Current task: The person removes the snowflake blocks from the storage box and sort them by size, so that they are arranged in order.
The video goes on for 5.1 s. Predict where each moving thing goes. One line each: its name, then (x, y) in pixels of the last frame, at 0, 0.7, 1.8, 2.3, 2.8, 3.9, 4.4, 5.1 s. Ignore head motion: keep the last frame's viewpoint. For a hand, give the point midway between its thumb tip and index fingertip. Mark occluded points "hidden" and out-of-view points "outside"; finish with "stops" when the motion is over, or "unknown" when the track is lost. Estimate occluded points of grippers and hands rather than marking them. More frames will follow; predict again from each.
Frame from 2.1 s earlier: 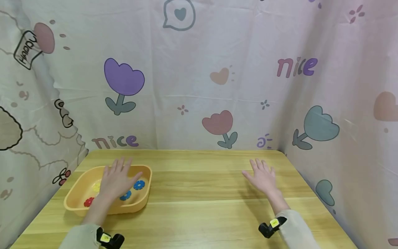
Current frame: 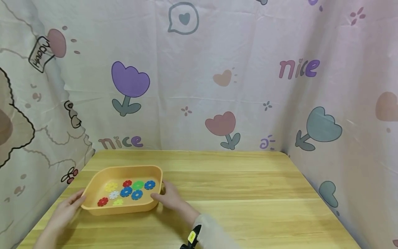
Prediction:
orange plastic storage box: (123, 190) (149, 193) (169, 202) (169, 205) stops
green snowflake block: (138, 185) (138, 185) (138, 185) (138, 185) (138, 185) (178, 198) (177, 198) (181, 193)
right hand: (149, 188) (176, 190) (199, 201) (201, 203) (197, 183) (175, 201) (173, 204) (176, 191)

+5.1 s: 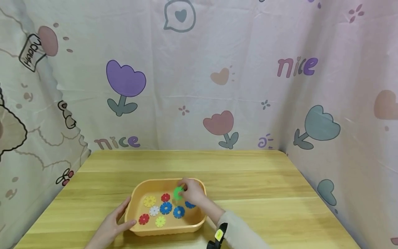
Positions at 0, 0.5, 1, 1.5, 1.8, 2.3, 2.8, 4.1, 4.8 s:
green snowflake block: (178, 194) (209, 181) (218, 197) stops
right hand: (174, 192) (205, 180) (215, 196) (215, 199) (215, 199) (216, 192) (200, 182) (161, 207) (159, 211)

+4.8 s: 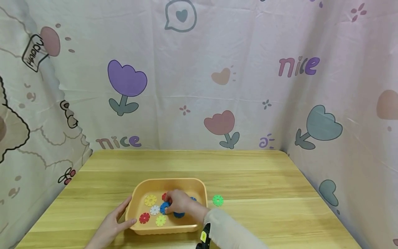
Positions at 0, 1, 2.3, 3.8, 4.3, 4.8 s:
blue snowflake block: (165, 208) (169, 202) (225, 185) (229, 201) stops
right hand: (160, 211) (164, 201) (222, 185) (223, 188) (209, 184) (183, 182)

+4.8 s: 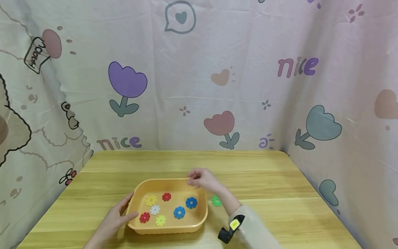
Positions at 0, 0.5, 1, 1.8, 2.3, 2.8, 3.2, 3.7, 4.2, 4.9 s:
large yellow snowflake block: (151, 200) (151, 200) (151, 200) (148, 202) (155, 194) (180, 182) (208, 178) (234, 187) (240, 199) (240, 200)
right hand: (183, 182) (148, 191) (142, 198) (145, 206) (153, 193) (177, 180) (206, 177) (233, 185) (238, 198) (239, 198)

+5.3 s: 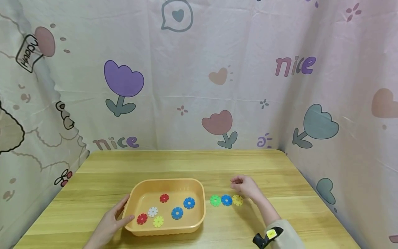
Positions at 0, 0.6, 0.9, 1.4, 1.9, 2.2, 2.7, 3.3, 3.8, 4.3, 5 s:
blue snowflake block: (189, 203) (189, 203) (189, 203) (189, 205) (181, 207) (180, 207) (179, 204) (177, 195) (188, 184) (219, 181) (246, 191)
right hand: (227, 186) (190, 185) (178, 193) (179, 199) (177, 208) (175, 210) (173, 207) (172, 194) (184, 182) (216, 180) (244, 190)

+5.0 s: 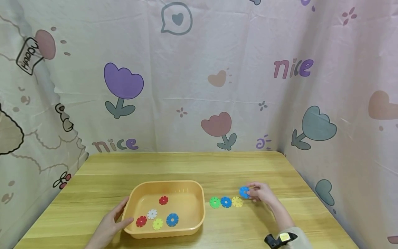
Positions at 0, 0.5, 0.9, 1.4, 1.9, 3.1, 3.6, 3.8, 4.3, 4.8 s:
blue snowflake block: (245, 192) (249, 201) stops
right hand: (244, 192) (247, 201) (246, 201) (246, 202) (244, 197) (183, 193) (167, 207) (168, 215) (167, 221) (168, 221)

